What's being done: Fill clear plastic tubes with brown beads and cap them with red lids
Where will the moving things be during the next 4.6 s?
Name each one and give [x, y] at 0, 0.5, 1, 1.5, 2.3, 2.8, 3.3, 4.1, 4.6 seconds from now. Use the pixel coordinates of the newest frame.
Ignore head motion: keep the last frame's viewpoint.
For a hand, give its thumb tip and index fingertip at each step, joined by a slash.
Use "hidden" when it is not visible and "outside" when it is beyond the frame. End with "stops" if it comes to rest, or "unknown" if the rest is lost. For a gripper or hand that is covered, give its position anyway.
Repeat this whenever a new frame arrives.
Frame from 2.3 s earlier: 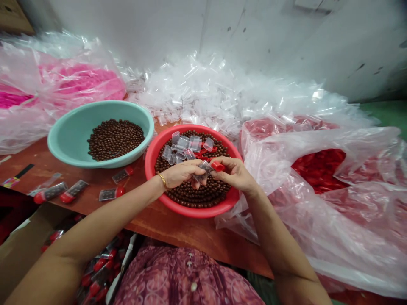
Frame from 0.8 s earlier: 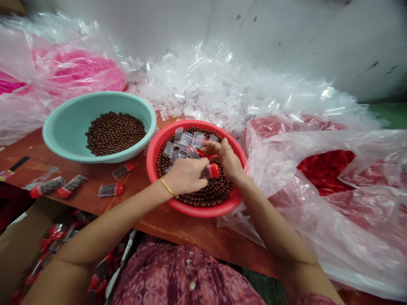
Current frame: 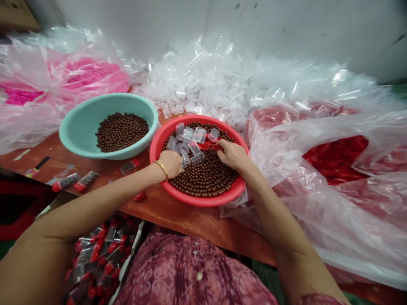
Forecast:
clear plastic tube: [184, 161] [196, 158] [210, 155] [208, 157] [208, 158] [210, 175] [114, 172] stops
red lid: [216, 147] [221, 143] [223, 141] [222, 144] [214, 153] [216, 174] [120, 167] [122, 171] [123, 173]
clear plastic tube: hidden hidden hidden hidden hidden hidden [188, 166] [200, 167] [213, 154]
red lid: hidden hidden hidden hidden hidden hidden hidden [224, 137] [228, 124]
left hand: [183, 169]/[176, 164] [206, 175]/[208, 172] [213, 163]/[213, 155] [213, 161]/[212, 161] [211, 165]/[211, 160] [208, 179]/[211, 170] [123, 171]/[117, 171] [203, 171]/[198, 171] [216, 162]/[216, 155]
right hand: [220, 150]/[216, 149] [222, 147]/[218, 144] [228, 143]/[219, 146] [224, 149]/[217, 142] [221, 150]/[211, 151] [207, 133]/[195, 134] [216, 143]/[217, 140] [217, 140]/[221, 140] [226, 135]/[223, 132]

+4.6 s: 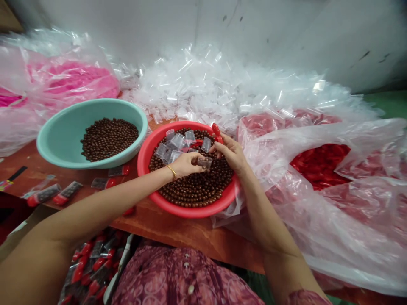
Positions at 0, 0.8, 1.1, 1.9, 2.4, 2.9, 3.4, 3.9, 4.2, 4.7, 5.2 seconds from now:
clear plastic tube: [203, 161] [199, 161] [202, 163] [201, 164] [195, 152] [172, 150] [143, 168] [122, 181] stops
red lid: [217, 132] [211, 152] [218, 144] [204, 159] [200, 148] [178, 146] [117, 174] stops
clear plastic tube: hidden hidden hidden hidden hidden [185, 166] [185, 166] [185, 166] [189, 165] [194, 161] [201, 157]
red lid: hidden hidden hidden hidden hidden hidden hidden hidden hidden [206, 140] [215, 146]
clear plastic tube: [206, 145] [206, 145] [206, 145] [206, 145] [207, 146] [208, 147] [209, 148] [188, 178] [187, 187] stops
left hand: [206, 170]/[207, 163] [202, 166]/[201, 167] [204, 169]/[202, 169] [209, 170]/[201, 171] [204, 154]/[201, 157] [180, 149]/[181, 137] [122, 179]/[116, 169] [187, 185]/[182, 183] [189, 170]/[183, 167] [198, 171]/[194, 170] [207, 164]/[207, 157]
right hand: [215, 143]/[213, 139] [210, 161]/[207, 152] [215, 147]/[208, 155] [216, 141]/[190, 145] [191, 171]/[196, 147] [189, 168]/[197, 140] [206, 151]/[206, 147] [190, 187]/[188, 184] [193, 151]/[191, 148] [208, 144]/[207, 144] [218, 150]/[213, 144]

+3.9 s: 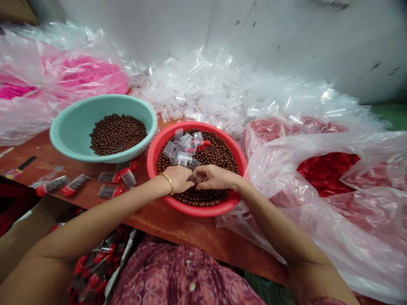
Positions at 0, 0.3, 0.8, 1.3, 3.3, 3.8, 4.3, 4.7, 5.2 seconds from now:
clear plastic tube: [194, 164] [197, 164] [204, 161] [212, 157] hidden [121, 177] [97, 179] stops
red lid: hidden hidden [214, 141] [225, 147] hidden [127, 173] [106, 172] stops
clear plastic tube: [196, 177] [195, 186] [195, 186] [195, 186] [195, 186] [195, 186] [198, 187] [194, 185] hidden
handful of red lids: hidden hidden hidden hidden hidden hidden hidden [215, 143] [204, 145]
left hand: [194, 184]/[189, 182] [196, 169]/[190, 166] [205, 171]/[201, 170] [217, 165]/[216, 157] unknown
right hand: [198, 187]/[195, 183] [201, 151]/[198, 148] [217, 145]/[215, 145] [229, 151]/[223, 145] [322, 163]/[319, 163] unknown

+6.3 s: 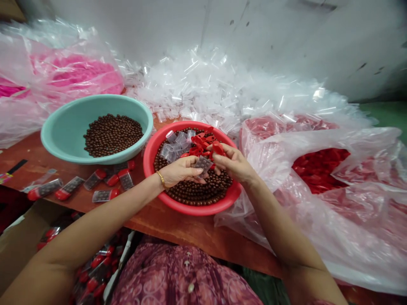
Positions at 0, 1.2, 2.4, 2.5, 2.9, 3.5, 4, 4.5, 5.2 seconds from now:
clear plastic tube: [202, 165] [201, 165] [202, 168] [203, 169] [203, 180] [104, 185] hidden hidden hidden
red lid: [218, 150] [216, 160] [207, 164] [208, 166] [207, 179] [112, 179] hidden hidden hidden
clear plastic tube: [187, 166] [187, 166] [187, 166] [187, 166] [187, 166] [187, 166] hidden hidden [207, 165]
red lid: hidden hidden hidden hidden hidden hidden [217, 156] [223, 157] [236, 157]
left hand: [209, 173]/[207, 167] [210, 176]/[206, 169] [205, 177]/[202, 172] [206, 179]/[203, 176] [204, 188]/[202, 178] [108, 183]/[104, 184] [188, 173]/[189, 175] [199, 175]/[200, 173] [213, 173]/[210, 164]
right hand: [212, 158]/[209, 152] [208, 167]/[207, 158] [213, 160]/[201, 157] [221, 147]/[203, 152] [202, 145]/[189, 142] [208, 168]/[209, 166] [215, 161]/[214, 157] unknown

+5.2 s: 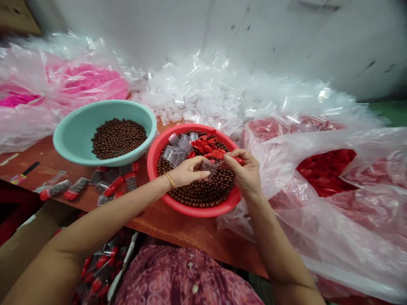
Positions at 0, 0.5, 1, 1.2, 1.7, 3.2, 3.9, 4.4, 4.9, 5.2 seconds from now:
clear plastic tube: [209, 167] [204, 163] [202, 167] [202, 168] [199, 168] [133, 186] hidden hidden hidden hidden
red lid: [238, 159] [212, 158] [209, 163] [209, 164] [206, 163] [141, 179] hidden hidden hidden hidden
clear plastic tube: hidden hidden hidden hidden hidden hidden hidden [196, 182] [200, 178] [204, 173]
red lid: hidden hidden hidden hidden hidden hidden hidden [215, 153] [218, 150] [224, 146]
left hand: [214, 175]/[212, 166] [211, 169]/[208, 168] [209, 176]/[207, 170] [209, 179]/[207, 172] [206, 177]/[205, 173] [147, 185]/[138, 184] [174, 149]/[177, 149] [189, 184]/[189, 182] [196, 182]/[195, 182] [214, 170]/[210, 169]
right hand: [224, 157]/[229, 156] [218, 164]/[213, 156] [212, 172]/[207, 161] [213, 174]/[207, 160] [209, 173]/[203, 157] [205, 164]/[204, 161] [213, 161]/[210, 163] [215, 155]/[213, 159] [217, 155]/[214, 156] [221, 150]/[218, 151]

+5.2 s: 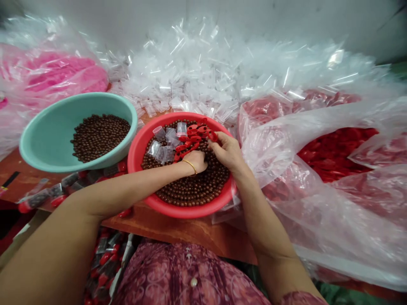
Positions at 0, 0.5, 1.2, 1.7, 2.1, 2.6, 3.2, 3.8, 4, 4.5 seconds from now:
clear plastic tube: [194, 168] [200, 158] [193, 161] [191, 160] [191, 160] [192, 166] [196, 168] [196, 176] [132, 170] hidden
red lid: [213, 136] [212, 135] [213, 147] [214, 147] [199, 151] [201, 161] [202, 165] [206, 175] [143, 160] [101, 187]
left hand: [205, 163]/[202, 161] [202, 166]/[203, 163] [199, 170]/[197, 167] [197, 167]/[197, 164] [197, 168]/[196, 165] [193, 174]/[191, 171] [197, 177]/[193, 176] [197, 182]/[196, 175] [150, 175]/[145, 168] [102, 184]/[104, 175]
right hand: [210, 140]/[207, 142] [208, 142]/[205, 139] [202, 161]/[199, 149] [201, 159]/[205, 156] [201, 156]/[191, 148] [201, 168]/[193, 156] [208, 137]/[193, 143] [209, 130]/[176, 141] [183, 154]/[181, 153] [191, 168]/[189, 168]

